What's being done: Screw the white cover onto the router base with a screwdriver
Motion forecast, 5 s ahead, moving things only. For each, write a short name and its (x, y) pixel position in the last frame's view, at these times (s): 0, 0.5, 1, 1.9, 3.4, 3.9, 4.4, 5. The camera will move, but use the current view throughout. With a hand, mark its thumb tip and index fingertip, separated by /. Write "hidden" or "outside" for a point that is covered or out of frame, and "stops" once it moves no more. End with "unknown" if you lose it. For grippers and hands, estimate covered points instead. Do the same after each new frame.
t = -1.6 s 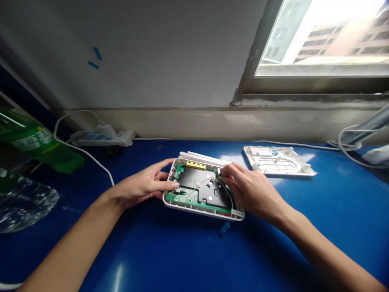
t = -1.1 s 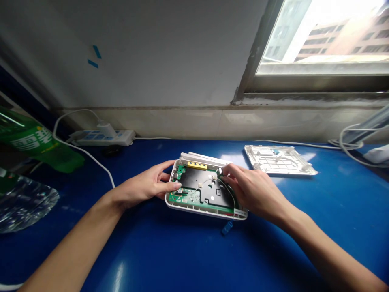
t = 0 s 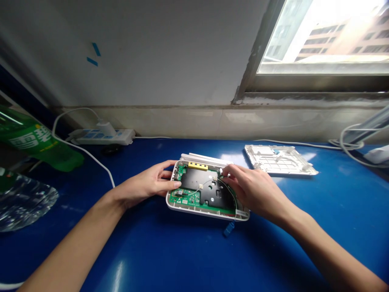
left hand: (186, 185)/(185, 166) (187, 179)/(185, 168) (184, 173)/(187, 163) (180, 171)/(183, 162) (177, 168)/(183, 167) (172, 165)/(184, 161) (186, 169)/(191, 161) (194, 171)/(191, 164)

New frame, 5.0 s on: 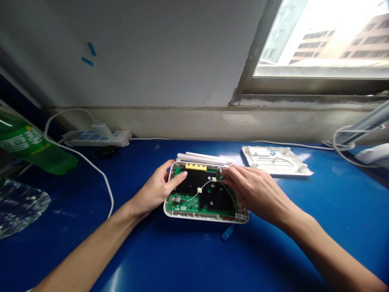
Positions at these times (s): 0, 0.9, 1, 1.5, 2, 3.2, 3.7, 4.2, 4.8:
left hand: (192, 173)/(189, 166) (190, 185)/(189, 163) (190, 185)/(188, 162) (187, 186)/(185, 162) (184, 180)/(183, 158) (195, 194)/(186, 161) (194, 193)/(186, 159) stops
right hand: (225, 177)/(226, 180) (225, 176)/(224, 177) (225, 176)/(224, 177) (223, 175)/(224, 174) (223, 174)/(226, 152) (225, 167)/(225, 152) (227, 164)/(227, 147) (228, 164)/(227, 147) (225, 170)/(225, 144)

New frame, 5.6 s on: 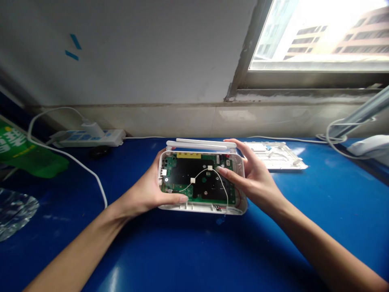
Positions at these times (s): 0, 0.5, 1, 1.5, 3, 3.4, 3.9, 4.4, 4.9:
white router base with circuit board: (202, 180) (201, 179) (201, 179) (201, 180) (197, 187) (196, 186) (199, 174) (197, 177) (196, 178)
clear-handled screwdriver with red collar: (242, 196) (242, 196) (242, 196) (242, 196) (242, 196) (236, 183) (253, 156) (292, 154) (290, 166)
left hand: (191, 198)/(179, 150) (191, 197)/(174, 144) (192, 198)/(170, 142) (192, 202)/(173, 143) (182, 180)/(176, 151) (210, 217)/(212, 184) (208, 197)/(211, 165) (201, 196)/(224, 163) (239, 164)/(239, 158)
right hand: (220, 168)/(224, 142) (219, 168)/(226, 161) (218, 165)/(217, 165) (219, 164)/(217, 165) (231, 168)/(234, 166) (234, 189)/(247, 187) (256, 159)/(248, 145) (280, 146)/(266, 147) (265, 155)/(269, 160)

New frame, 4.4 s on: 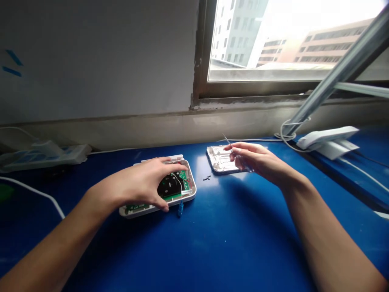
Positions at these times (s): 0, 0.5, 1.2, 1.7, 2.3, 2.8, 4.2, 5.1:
white perforated router cover: (232, 159) (232, 159) (235, 157) (174, 152) (149, 158) (156, 163) (107, 167) (123, 173)
clear-handled screwdriver with red collar: (238, 157) (243, 168) (260, 146) (229, 169) (191, 179) (192, 195) stops
blue fiber cable connector: (181, 209) (181, 209) (181, 209) (181, 209) (181, 209) (181, 209) (179, 213) (175, 160)
left hand: (166, 207)/(189, 170) (200, 170)/(203, 164) (216, 166)/(220, 164) (153, 174)/(157, 167) (126, 186)/(129, 179) (127, 191)/(134, 182) (120, 176)/(126, 163) (135, 191)/(133, 155)
right hand: (232, 150)/(225, 151) (225, 159)/(230, 162) (248, 136)/(246, 146) (216, 150)/(219, 147) (193, 171)/(196, 172) (200, 156)/(198, 159) (185, 213)/(174, 203) (177, 163)/(177, 164)

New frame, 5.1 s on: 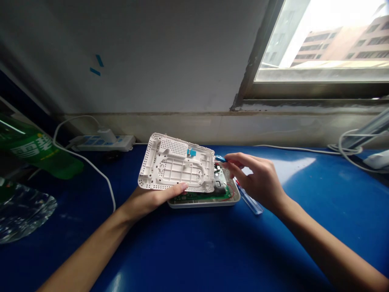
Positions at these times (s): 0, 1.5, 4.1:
blue fiber cable connector: (221, 159) (197, 156) (196, 158)
left hand: (188, 183)/(181, 149) (181, 177)/(177, 149) unknown
right hand: (224, 163)/(224, 164) (206, 159)/(205, 162) (202, 159)/(202, 165)

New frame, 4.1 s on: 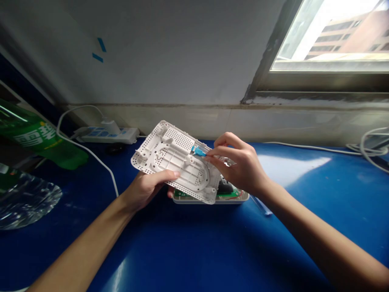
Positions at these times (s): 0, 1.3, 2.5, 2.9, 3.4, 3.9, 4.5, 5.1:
white router base with circuit board: (216, 191) (216, 191) (209, 188) (210, 188) (205, 182) (213, 186) (216, 189) (219, 173)
white perforated router cover: hidden (204, 171) (209, 178) (210, 178) (204, 179) (210, 182) (213, 185) (217, 169)
right hand: (209, 154)/(208, 160) (231, 197)/(214, 143) (224, 209)/(217, 160) (225, 212)/(218, 162) (223, 210)/(220, 160) (244, 154)/(237, 141) (238, 157)/(232, 149) (242, 177)/(236, 136)

